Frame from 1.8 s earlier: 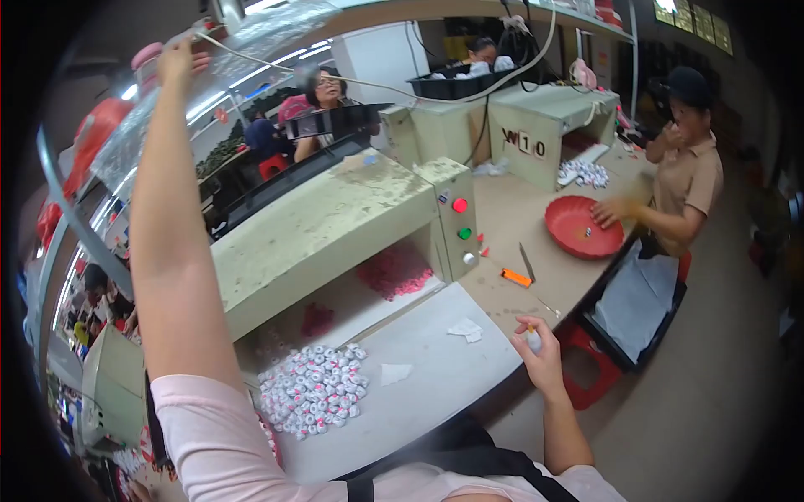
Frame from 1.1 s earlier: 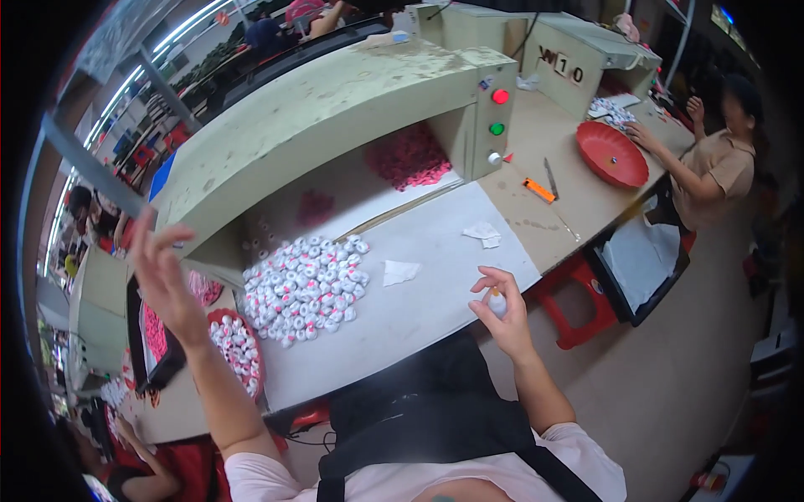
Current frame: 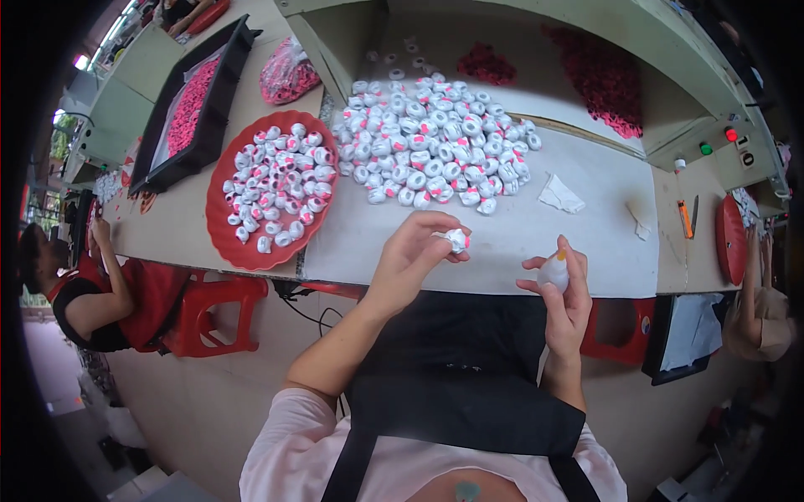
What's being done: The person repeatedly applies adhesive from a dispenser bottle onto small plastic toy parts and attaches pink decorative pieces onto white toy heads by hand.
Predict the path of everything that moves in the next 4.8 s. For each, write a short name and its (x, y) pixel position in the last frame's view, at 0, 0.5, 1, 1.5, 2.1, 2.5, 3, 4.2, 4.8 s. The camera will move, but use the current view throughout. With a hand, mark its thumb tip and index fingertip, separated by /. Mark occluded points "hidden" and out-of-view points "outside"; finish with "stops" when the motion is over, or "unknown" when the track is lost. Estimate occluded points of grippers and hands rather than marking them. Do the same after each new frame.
glue bottle with orange nozzle: (554, 272) (573, 321) (541, 329) (538, 331) (530, 328) (541, 320) (574, 137) (547, 119) (562, 276)
white toy head with pink bow: (457, 240) (471, 271) (473, 275) (471, 273) (478, 277) (469, 272) (428, 243) (445, 251) (478, 269)
left hand: (449, 245)/(460, 229) (468, 287)/(464, 248) (471, 298)/(473, 257) (469, 295)/(469, 255) (479, 297)/(483, 264) (470, 295)/(476, 263) (430, 258)/(423, 222) (448, 264)/(442, 229) (477, 284)/(481, 252)
right hand: (547, 283)/(559, 242) (553, 344)/(595, 303) (509, 356)/(555, 318) (500, 350)/(552, 321) (498, 347)/(542, 316) (510, 335)/(550, 308) (556, 136)/(562, 128) (550, 130)/(549, 118) (525, 275)/(528, 269)

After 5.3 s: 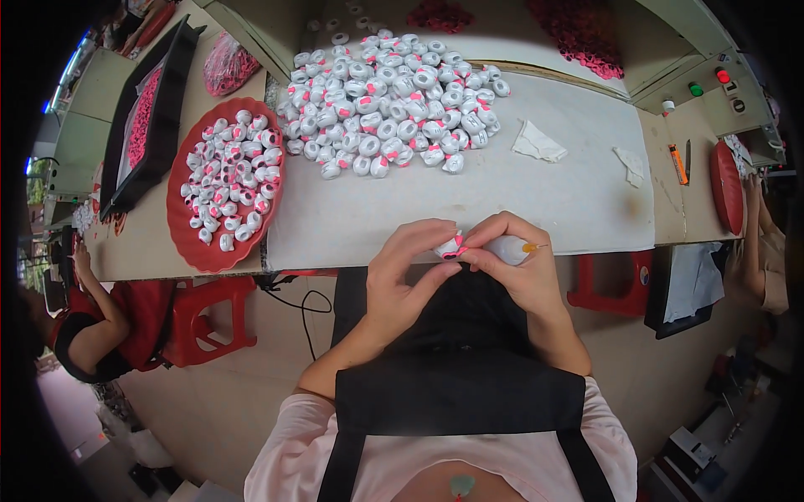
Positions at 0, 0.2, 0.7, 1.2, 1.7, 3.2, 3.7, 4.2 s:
glue bottle with orange nozzle: (507, 250) (507, 252) (500, 265) (504, 267) (479, 269) (725, 189) (727, 188) (731, 181)
white toy head with pink bow: (448, 246) (449, 249) (457, 268) (461, 265) (436, 268) (474, 181) (490, 183) (498, 177)
left hand: (450, 263)/(447, 233) (449, 268)/(450, 235) (450, 287)/(454, 263) (452, 283)/(459, 255) (429, 279)/(422, 260) (476, 186)/(471, 171) (490, 192)/(484, 172) (501, 188)/(492, 166)
right hand: (466, 254)/(473, 247) (465, 258)/(479, 250) (458, 287)/(455, 252) (463, 281)/(457, 251) (446, 286)/(432, 257) (717, 186)/(721, 189) (719, 186)/(720, 188) (721, 174)/(719, 178)

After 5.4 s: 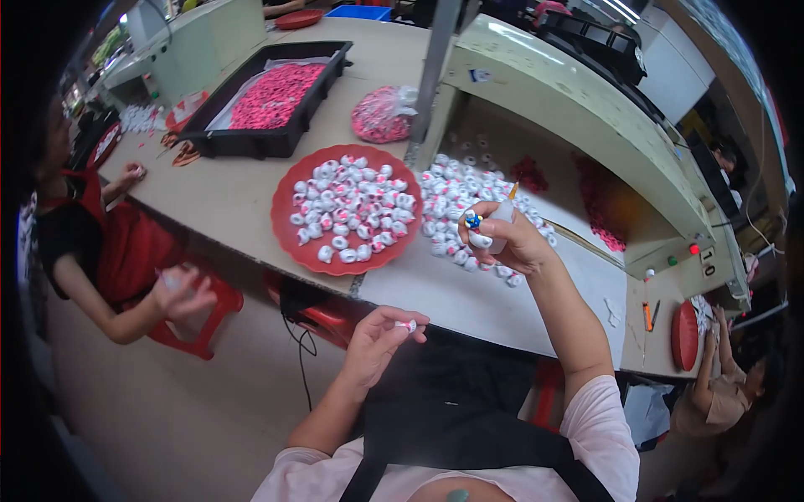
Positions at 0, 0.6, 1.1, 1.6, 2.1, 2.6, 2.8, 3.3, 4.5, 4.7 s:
glue bottle with orange nozzle: (500, 221) (408, 212) (437, 261) (439, 282) (456, 284) (453, 297) (461, 298) (465, 299) (469, 302) (470, 304)
white toy head with pink bow: (406, 326) (328, 267) hidden hidden hidden hidden hidden hidden hidden hidden
small blue and white toy figure: (474, 222) (365, 209) (408, 234) (413, 240) (381, 231) (353, 178) (345, 127) (356, 94) hidden hidden
left hand: (406, 332)/(410, 320) (342, 267)/(339, 256) (413, 250)/(412, 229) (407, 257)/(408, 232) (386, 249)/(388, 226) (344, 184)/(346, 173) (347, 133)/(351, 123) (373, 114)/(376, 104) (231, 104)/(232, 98) (220, 75)/(217, 67)
right hand: (484, 222)/(470, 223) (378, 219)/(376, 206) (415, 250)/(420, 234) (418, 261)/(425, 253) (436, 272)/(440, 268) (433, 291)/(437, 287) (439, 294)/(443, 290) (444, 297)/(449, 293) (450, 300)/(452, 295) (450, 301)/(453, 297)

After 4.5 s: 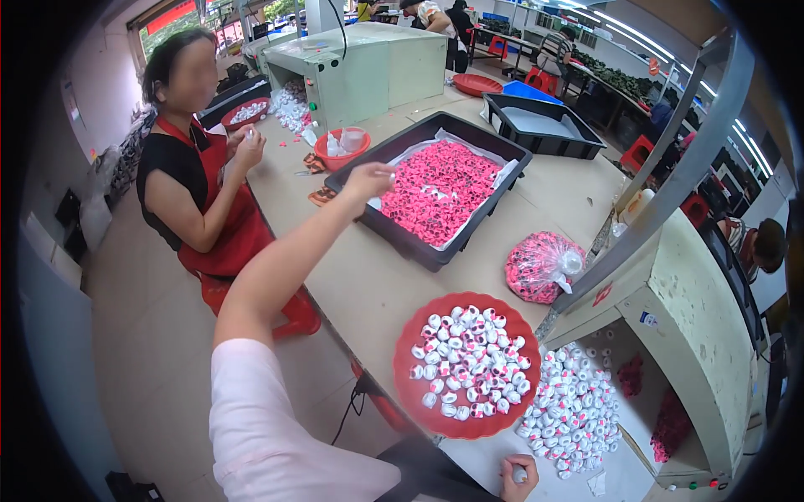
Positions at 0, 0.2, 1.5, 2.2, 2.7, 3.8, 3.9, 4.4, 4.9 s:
glue bottle with orange nozzle: (519, 473) (519, 474) outside outside outside outside outside outside (646, 387)
white toy head with pink bow: hidden hidden hidden outside outside outside outside (544, 483) (540, 478)
left hand: (392, 180)/(396, 172) (389, 133)/(388, 120) (553, 475)/(564, 469) outside/(559, 497) outside/(554, 495) outside/(555, 497) outside/(555, 498) (536, 493)/(552, 478) (534, 488)/(547, 469)
right hand: (506, 465)/(509, 461) (505, 465)/(509, 462) outside outside outside outside outside outside (635, 388)/(646, 376)

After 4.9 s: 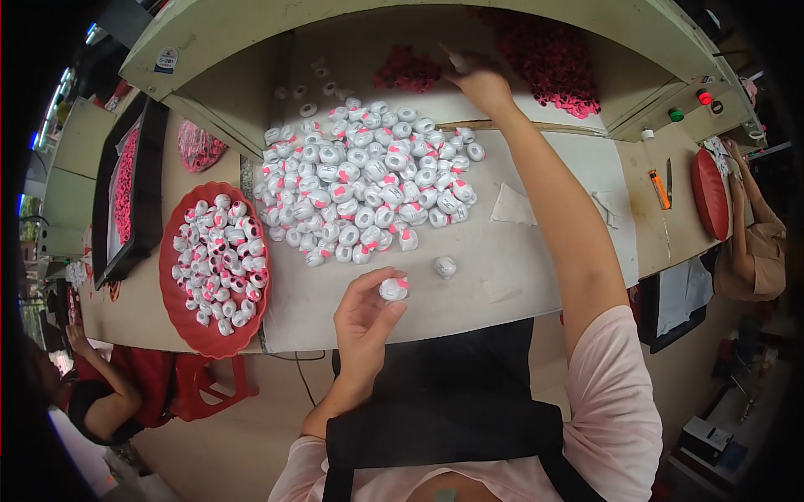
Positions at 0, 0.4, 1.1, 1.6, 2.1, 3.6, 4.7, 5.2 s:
glue bottle with orange nozzle: (459, 61) (456, 57) (474, 302) (471, 302) (471, 321) (530, 306) (513, 359) (498, 363)
white toy head with pink bow: (394, 289) (395, 295) (417, 299) (420, 315) (435, 333) hidden hidden hidden
white toy head with pink bow: (445, 266) (445, 266) (445, 266) (445, 266) (445, 266) (444, 269) (413, 312) (421, 314)
left hand: (402, 305)/(389, 271) (403, 310)/(391, 277) (415, 312)/(414, 286) (418, 331)/(417, 303) (425, 343)/(431, 326) (443, 284)/(455, 269) (422, 330)/(411, 293) (428, 335)/(419, 296)
right hand: (446, 75)/(445, 54) (441, 73)/(451, 54) (436, 313)/(439, 305) (434, 317)/(450, 287) (437, 347)/(435, 318) (534, 319)/(530, 277) (488, 377)/(529, 343) (466, 380)/(508, 356)

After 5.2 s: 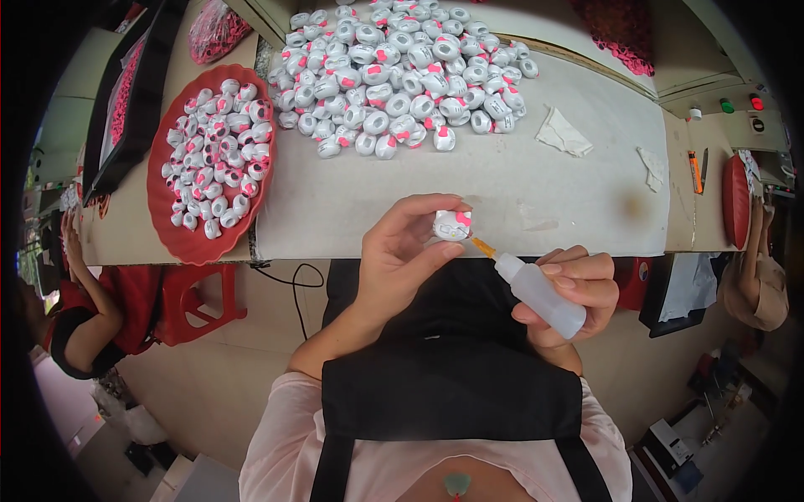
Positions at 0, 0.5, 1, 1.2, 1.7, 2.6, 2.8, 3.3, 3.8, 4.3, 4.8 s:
glue bottle with orange nozzle: (541, 296) (566, 296) (592, 152) (579, 155) (516, 275) (551, 240) (559, 226) (522, 211) (601, 188) (595, 247) (557, 319)
white toy head with pink bow: (452, 225) (447, 220) (437, 204) (440, 200) (447, 202) (456, 213) (461, 220) (467, 220) (471, 220) (458, 226) (454, 236)
white tissue: (563, 133) (563, 133) (563, 133) (557, 136) (483, 228) (512, 238) (511, 230) (477, 222) (564, 174) (566, 123) (566, 123)
left hand: (457, 251)/(454, 201) (453, 246)/(447, 194) (424, 218)/(442, 176) (425, 212)/(445, 173) (436, 217)/(445, 175) (447, 234)/(452, 181) (458, 244)/(458, 187) (470, 244)/(472, 197) (459, 237)/(475, 196) (460, 249)/(459, 199) (459, 264)/(454, 211)
right hand: (497, 312)/(558, 288) (524, 309)/(586, 286) (582, 149)/(589, 132) (572, 156)/(573, 140) (490, 241)/(497, 218) (511, 232)/(520, 224) (510, 228)/(522, 218) (479, 228)/(497, 214) (551, 184)/(569, 163) (575, 264)/(606, 226) (508, 341)/(577, 314)

